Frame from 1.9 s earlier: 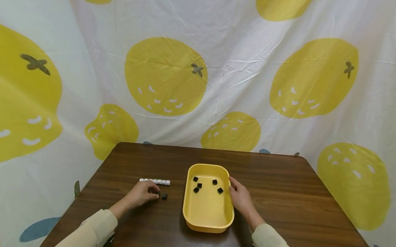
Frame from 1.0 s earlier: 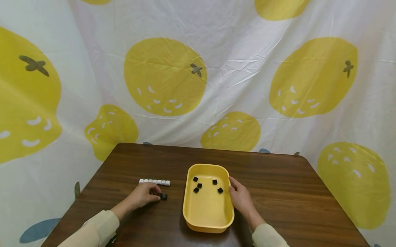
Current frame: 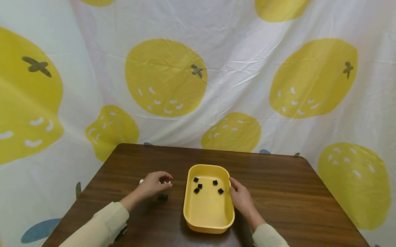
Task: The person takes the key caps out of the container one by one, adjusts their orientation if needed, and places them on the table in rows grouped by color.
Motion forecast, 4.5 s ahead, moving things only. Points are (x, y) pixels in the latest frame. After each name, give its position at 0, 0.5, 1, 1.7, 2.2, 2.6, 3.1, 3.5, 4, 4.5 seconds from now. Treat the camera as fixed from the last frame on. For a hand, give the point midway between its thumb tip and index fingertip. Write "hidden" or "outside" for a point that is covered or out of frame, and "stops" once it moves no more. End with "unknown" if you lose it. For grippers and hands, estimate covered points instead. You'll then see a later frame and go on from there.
black key cap: (220, 191) (220, 191) (220, 191) (220, 193) (219, 190) (215, 185) (212, 182) (206, 177) (187, 174) (166, 177)
left hand: (176, 179) (210, 178) (219, 184) (220, 189) (221, 188) (217, 184) (216, 180) (210, 175) (191, 171) (171, 175)

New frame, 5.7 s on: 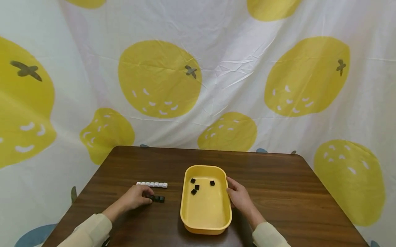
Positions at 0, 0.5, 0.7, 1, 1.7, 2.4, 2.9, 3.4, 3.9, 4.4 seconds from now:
left hand: (158, 195) (159, 194) (159, 193) (160, 189) (187, 173) (213, 171) (215, 179) stops

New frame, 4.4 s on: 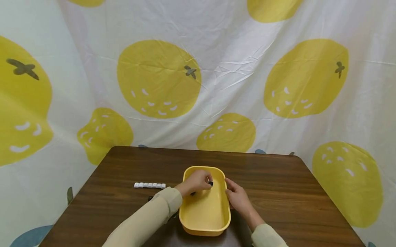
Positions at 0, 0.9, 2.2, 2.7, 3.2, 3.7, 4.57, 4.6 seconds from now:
black key cap: (211, 184) (205, 177) (161, 174) (146, 187) (144, 196) (146, 197) stops
left hand: (212, 181) (208, 174) (166, 173) (151, 184) (150, 193) (152, 194) (155, 186) (156, 185)

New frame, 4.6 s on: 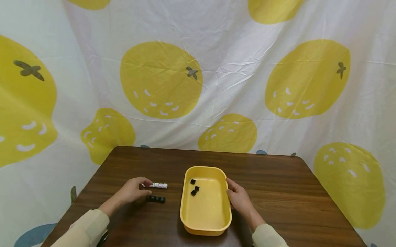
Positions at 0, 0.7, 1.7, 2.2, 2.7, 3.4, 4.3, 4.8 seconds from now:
black key cap: (197, 189) (197, 189) (197, 189) (197, 189) (197, 187) (199, 181) (200, 173) (191, 168)
left hand: (157, 185) (186, 173) (200, 179) (200, 182) (199, 184) (202, 179) (203, 171) (197, 167)

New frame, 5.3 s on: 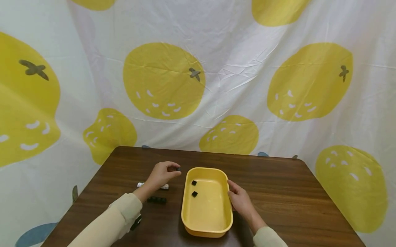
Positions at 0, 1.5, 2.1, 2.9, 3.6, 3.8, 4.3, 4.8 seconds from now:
black key cap: (178, 169) (144, 196) stops
left hand: (184, 168) (151, 193) (152, 193) (176, 177) (198, 186) (198, 188) (197, 190) (196, 192)

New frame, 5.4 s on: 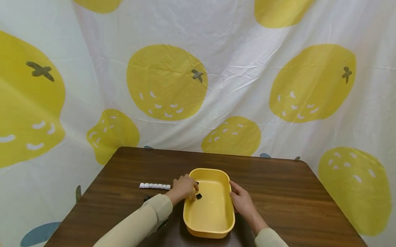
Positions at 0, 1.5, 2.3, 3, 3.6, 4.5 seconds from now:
black key cap: (199, 196) (200, 188) (205, 182) (202, 180) (200, 178) (198, 175)
left hand: (200, 191) (202, 186) (207, 181) (205, 178) (202, 176) (203, 173)

